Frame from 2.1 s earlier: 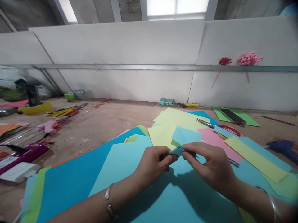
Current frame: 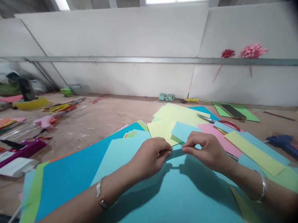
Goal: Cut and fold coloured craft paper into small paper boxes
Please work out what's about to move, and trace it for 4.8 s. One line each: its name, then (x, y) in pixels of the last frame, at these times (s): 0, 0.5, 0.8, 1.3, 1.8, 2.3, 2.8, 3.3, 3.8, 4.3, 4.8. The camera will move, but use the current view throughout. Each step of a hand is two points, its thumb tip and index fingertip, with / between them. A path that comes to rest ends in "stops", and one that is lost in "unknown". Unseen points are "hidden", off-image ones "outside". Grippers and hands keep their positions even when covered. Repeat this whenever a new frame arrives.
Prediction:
small folded light blue paper: (176, 152) (177, 146) (178, 145) (179, 141) (178, 142) (178, 142) (178, 144) (179, 147) (176, 158) (174, 164) (172, 163)
left hand: (169, 151)/(173, 156) (171, 150)/(172, 156) (173, 146)/(174, 152) (171, 142)/(176, 142) (172, 143)/(177, 142) (172, 144)/(177, 144) (173, 145)/(175, 147) (174, 149)/(177, 152) (173, 160)/(175, 159) (166, 162)/(170, 162) (162, 161)/(169, 165)
right hand: (183, 147)/(185, 151) (181, 146)/(182, 149) (181, 147)/(182, 145) (186, 144)/(190, 144) (186, 143)/(191, 147) (184, 145)/(188, 147) (184, 145)/(187, 148) (185, 146)/(183, 144) (178, 156)/(179, 159) (182, 160)/(180, 165) (177, 162)/(177, 168)

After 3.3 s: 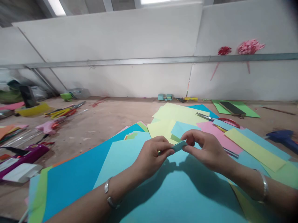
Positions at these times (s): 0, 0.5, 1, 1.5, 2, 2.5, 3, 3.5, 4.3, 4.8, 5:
small folded light blue paper: (178, 146) (176, 158) (175, 163) (173, 163) (179, 163) (176, 163) (177, 161) (177, 162) (175, 163) (174, 150) (175, 154)
left hand: (174, 149)/(177, 151) (173, 159)/(176, 159) (167, 162)/(170, 161) (163, 161)/(170, 164) (164, 162)/(174, 167) (166, 170)/(163, 180) (165, 169)/(162, 181) unknown
right hand: (185, 146)/(183, 143) (178, 155)/(179, 159) (182, 159)/(180, 165) (178, 161)/(178, 167) (196, 179)/(197, 186) (195, 178)/(197, 187) (194, 179)/(190, 180) (198, 164)/(197, 173) (186, 158)/(181, 161) (185, 148)/(187, 157) (186, 153)/(189, 164)

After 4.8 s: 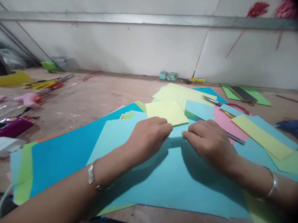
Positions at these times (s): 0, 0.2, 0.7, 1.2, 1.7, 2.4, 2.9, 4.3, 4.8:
small folded light blue paper: (177, 133) (176, 137) (176, 141) (177, 137) (177, 133) (178, 144) (179, 145) (181, 139) (181, 121)
left hand: (160, 133)/(161, 141) (160, 139)/(160, 145) (169, 146)/(173, 138) (166, 134)/(164, 141) (185, 138)/(177, 131) (183, 132)/(184, 134) (183, 136)/(180, 139) (178, 138)/(174, 140) (161, 116)/(163, 112)
right hand: (189, 132)/(190, 141) (189, 137)/(191, 148) (190, 142)/(186, 148) (182, 140)/(178, 124) (191, 132)/(185, 114) (187, 133)/(190, 142) (189, 137)/(191, 146) (189, 134)/(185, 136) (190, 119)/(189, 121)

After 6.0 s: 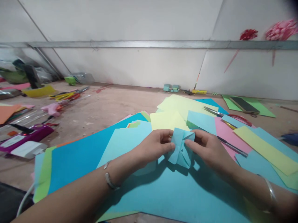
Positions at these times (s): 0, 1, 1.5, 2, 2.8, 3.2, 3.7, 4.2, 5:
small folded light blue paper: (182, 147) (187, 153) (183, 156) (182, 152) (177, 147) (175, 144) (169, 145) (172, 148) (171, 151)
left hand: (181, 145)/(182, 143) (168, 140)/(176, 142) (173, 150)/(175, 146) (176, 154)/(176, 145) (173, 147)/(173, 143) (171, 144)/(171, 139) (166, 145)/(168, 133) (161, 154)/(166, 156) (167, 159)/(162, 167)
right hand: (185, 141)/(188, 146) (184, 143)/(184, 137) (185, 145)/(182, 139) (183, 144)/(184, 130) (191, 147)/(180, 145) (188, 146)/(183, 148) (181, 151)/(178, 155) (183, 152)/(182, 160) (178, 154)/(178, 158)

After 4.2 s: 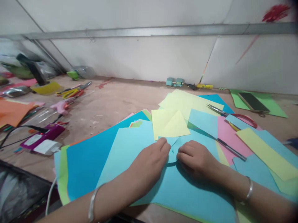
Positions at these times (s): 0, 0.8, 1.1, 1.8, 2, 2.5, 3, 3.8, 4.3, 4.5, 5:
small folded light blue paper: (171, 150) (171, 153) (171, 155) (171, 154) (171, 154) (169, 154) (173, 157) (174, 148) (208, 105) (209, 96) (207, 118)
left hand: (161, 156)/(166, 157) (167, 160)/(162, 166) (167, 158)/(163, 163) (164, 157)/(162, 157) (164, 157)/(161, 152) (163, 159)/(161, 153) (163, 157)/(167, 164) (165, 143)/(165, 134) (232, 110)/(227, 120) (213, 105)/(216, 107) (200, 123)/(213, 125)
right hand: (182, 156)/(181, 161) (177, 157)/(177, 159) (178, 156)/(179, 159) (176, 152)/(182, 156) (176, 152)/(182, 156) (176, 151)/(174, 138) (183, 157)/(179, 160) (189, 149)/(180, 149) (215, 131)/(211, 133) (224, 124)/(216, 118) (254, 121)/(240, 114)

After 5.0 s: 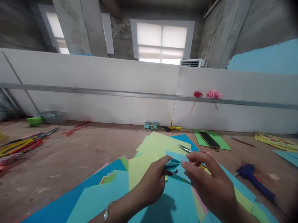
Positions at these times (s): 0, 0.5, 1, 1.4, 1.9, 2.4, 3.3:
small folded light blue paper: (172, 165) (175, 171) (178, 179) (179, 182) (182, 173) (180, 177) (179, 183)
left hand: (168, 170)/(177, 171) (159, 179)/(174, 168) (162, 194)/(178, 193) (174, 198)/(186, 197) (182, 177)/(183, 187) (177, 178)/(175, 181) (179, 180)/(174, 182)
right hand: (191, 168)/(181, 165) (189, 171)/(181, 174) (187, 175)/(186, 184) (190, 174)/(192, 181) (191, 175)/(188, 186) (187, 179)/(183, 187) (186, 179)/(185, 186)

